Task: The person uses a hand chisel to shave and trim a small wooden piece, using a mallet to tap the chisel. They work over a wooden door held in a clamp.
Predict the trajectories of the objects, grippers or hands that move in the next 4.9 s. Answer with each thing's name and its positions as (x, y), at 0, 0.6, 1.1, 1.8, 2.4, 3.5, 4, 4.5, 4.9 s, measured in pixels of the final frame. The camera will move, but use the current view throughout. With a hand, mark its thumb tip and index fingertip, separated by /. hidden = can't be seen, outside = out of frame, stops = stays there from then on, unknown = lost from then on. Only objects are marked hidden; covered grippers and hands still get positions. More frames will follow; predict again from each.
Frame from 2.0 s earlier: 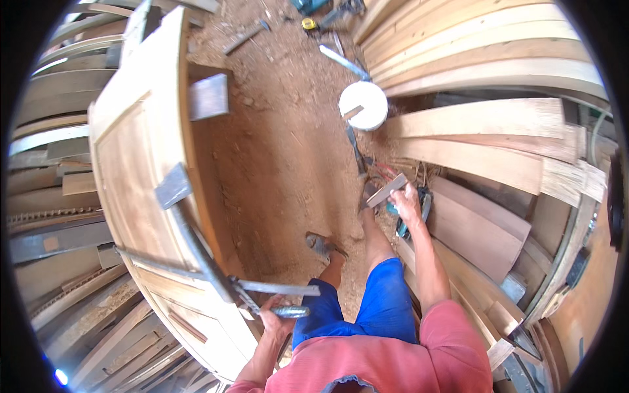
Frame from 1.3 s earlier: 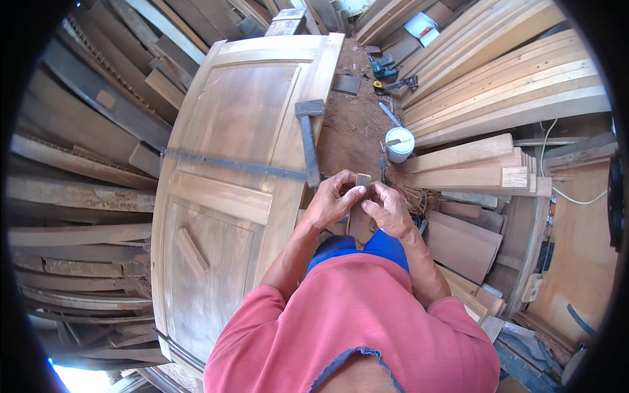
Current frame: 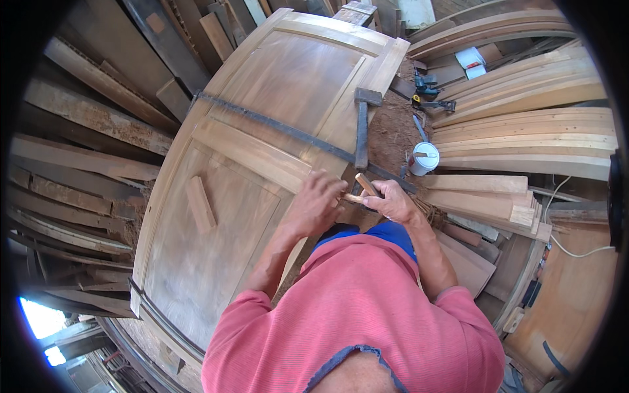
dark-handled chisel: (396, 169) (396, 169) (396, 169) (396, 169) (396, 169) (387, 170) (389, 191) (436, 172) (396, 163)
small flat wooden piece: (352, 197) (357, 160) (309, 133) stops
thin wooden stick: (367, 185) (328, 196) (331, 196) (361, 147) (323, 125) hidden (323, 126) (335, 111) (288, 188)
left hand: (338, 203)/(345, 184) (325, 192)/(340, 200) (327, 199)/(338, 207) (353, 163)/(352, 163) (318, 130)/(316, 127) (310, 138)/(304, 141) (319, 130)/(315, 129) (335, 124)/(330, 122) (296, 187)/(283, 182)
right hand: (366, 198)/(366, 199) (357, 172)/(361, 166) (333, 176)/(328, 188) (396, 153)/(389, 152) (404, 158)/(406, 161) (384, 168)/(385, 168) (389, 181)/(394, 183) (429, 176)/(431, 178) (385, 166)/(389, 166)

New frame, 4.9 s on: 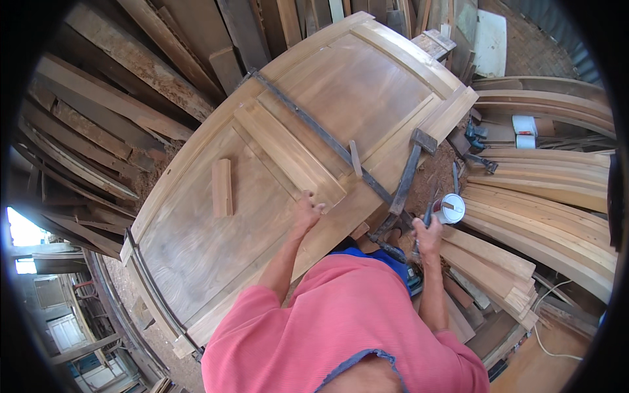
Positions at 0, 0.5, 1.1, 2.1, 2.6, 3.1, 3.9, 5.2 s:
dark square-headed mallet: (412, 165) (412, 165) (412, 165) (412, 165) (412, 165) (412, 165) (408, 143) (286, 177)
dark-handled chisel: (428, 218) (357, 155) (343, 201) (390, 194) (372, 192) (338, 224) (220, 186) (224, 194)
rectangular wooden block: (223, 188) (223, 188) (223, 188) (222, 186) (246, 204) (233, 213) stops
small flat wooden piece: (356, 159) (344, 177) (330, 199) (221, 195) (257, 218) (253, 225) stops
thin wooden stick: (316, 204) (293, 217) (285, 222) stops
left hand: (324, 205)/(312, 195) (299, 217)/(284, 210) (324, 189)/(326, 188) (234, 199)/(214, 197) (259, 219)/(241, 218) (323, 234)/(321, 207) (235, 181)/(234, 183) (237, 186)/(231, 188)
right hand: (417, 219)/(421, 219) (353, 170)/(367, 166) (341, 218)/(342, 215) (379, 201)/(381, 202) (366, 196)/(369, 198) (338, 205)/(337, 199) (392, 165)/(401, 165) (265, 187)/(277, 161)

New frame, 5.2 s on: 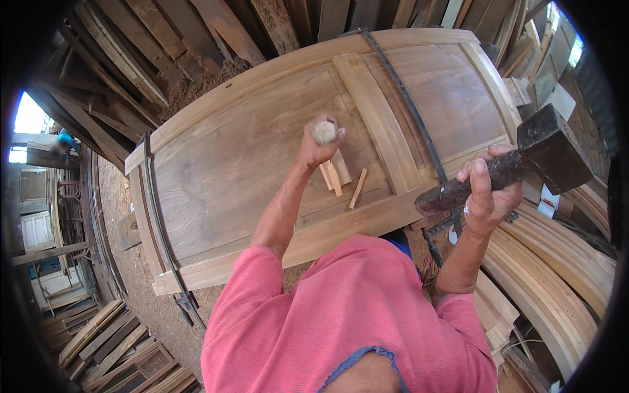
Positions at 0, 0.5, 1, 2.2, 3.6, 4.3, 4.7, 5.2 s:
dark square-headed mallet: (511, 167) (514, 151) (441, 94) (395, 162) (386, 161) stops
dark-handled chisel: (324, 134) (330, 144) (329, 146) (361, 179) (367, 206) (373, 181) (389, 169) (371, 173)
small flat wooden piece: (333, 178) (333, 178) (333, 178) hidden (337, 190) (354, 182) (362, 183) (349, 187)
thin wooden stick: hidden hidden hidden hidden hidden (344, 165) (299, 154) (281, 191)
left hand: (342, 132)/(334, 130) (348, 145)/(340, 144) (346, 148)/(339, 144) (378, 195)/(393, 173) (334, 177)/(339, 200) (340, 176)/(343, 187) (301, 165)/(308, 169) (326, 189)/(333, 189)
right hand: (480, 161)/(493, 146) (450, 134)/(467, 122) (380, 131)/(394, 108) (387, 164)/(393, 158) (361, 225)/(361, 227) (358, 180)/(356, 180) (377, 171)/(373, 166) (359, 180)/(355, 172)

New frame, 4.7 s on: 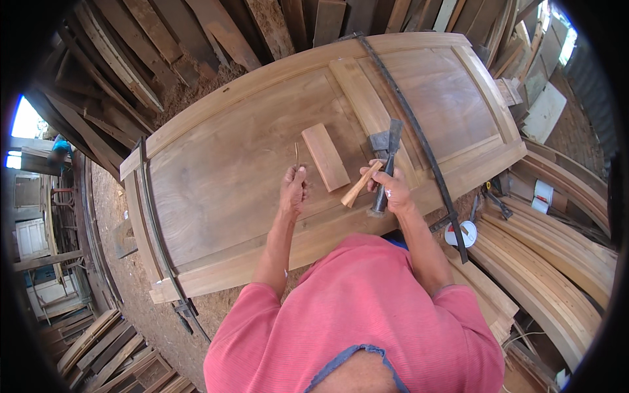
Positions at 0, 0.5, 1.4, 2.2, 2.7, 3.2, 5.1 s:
dark-handled chisel: (387, 169) (370, 173) (357, 186) (376, 186) (370, 179) (371, 181) (377, 179)
small flat wooden piece: (361, 184) (347, 188) (303, 172) (327, 174) (325, 170) (328, 166) (328, 165)
thin wooden stick: (297, 157) (279, 195) stops
left hand: (299, 168)/(306, 172) (325, 191)/(332, 191) (303, 177)/(310, 181) (326, 171)/(321, 176) (333, 175)/(319, 178) (333, 174)/(329, 177) (338, 173)/(323, 165)
right hand: (375, 171)/(372, 167) (358, 181)/(354, 173) (349, 202)/(353, 202) (371, 187)/(372, 193) (364, 182)/(365, 188) (366, 182)/(368, 189) (370, 179)/(371, 184)

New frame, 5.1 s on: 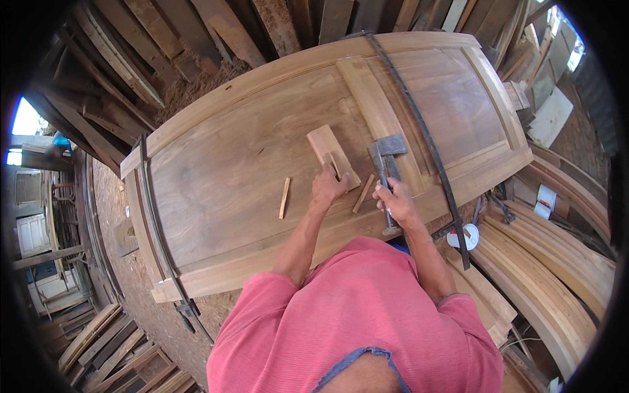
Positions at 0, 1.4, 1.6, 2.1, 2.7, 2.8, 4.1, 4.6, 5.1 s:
dark square-headed mallet: (392, 164) (398, 164) (409, 151) (514, 129) (371, 135) (373, 135) (402, 170) stops
dark-handled chisel: (385, 187) (340, 130) (339, 129) (334, 143) (337, 145) (336, 146) (369, 187) (389, 195) (378, 192)
small flat wooden piece: (335, 168) (340, 178) (340, 178) (340, 178) (340, 178) (340, 178) (357, 183) (349, 184) (340, 180)
left hand: (345, 177)/(330, 167) (358, 129)/(355, 125) (358, 129)/(355, 124) (353, 141)/(351, 137) (352, 147)/(353, 137) (352, 148)/(353, 137) (344, 178)/(342, 189) (303, 163)/(318, 175) (324, 177)/(328, 176)
right hand: (379, 187)/(379, 191) (391, 186)/(395, 182) (400, 180)/(407, 175) (454, 138)/(476, 121) (391, 162)/(399, 147) (392, 165)/(399, 148) (367, 191)/(373, 189) (376, 186)/(375, 184) (364, 186)/(365, 181)

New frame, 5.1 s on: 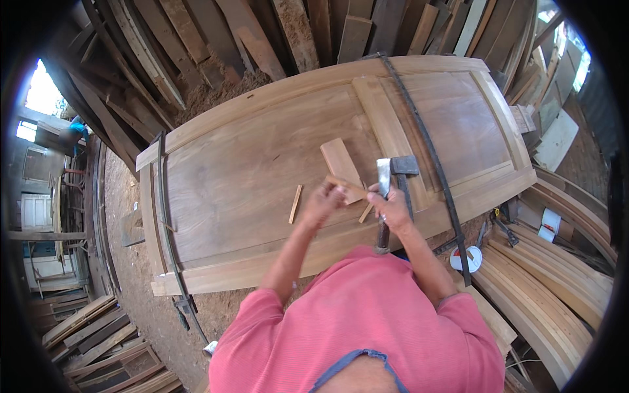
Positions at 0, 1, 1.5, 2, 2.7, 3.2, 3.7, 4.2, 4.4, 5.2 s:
dark square-headed mallet: (404, 183) (404, 183) (403, 180) (405, 187) (445, 138) (467, 133) (477, 130) (479, 130) (480, 130) (377, 138)
dark-handled chisel: (383, 201) (395, 201) (350, 160) (335, 146) (335, 139) (348, 154) (346, 159) (334, 142) (335, 144) (340, 158)
small flat wooden piece: (348, 186) (347, 186) (358, 171) stops
left hand: (334, 185)/(337, 185) (346, 186)/(340, 189) (374, 165)/(372, 156) (351, 141)/(347, 141) (352, 135)/(349, 134) (364, 147)/(360, 145) (365, 152)/(359, 147) (354, 136)/(348, 133) (354, 138)/(348, 136) (354, 158)/(353, 145)
right hand: (370, 195)/(371, 191) (394, 186)/(389, 188) (389, 191)/(398, 180) (401, 196)/(407, 194) (420, 165)/(430, 148) (438, 150)/(454, 133) (444, 143)/(462, 124) unknown

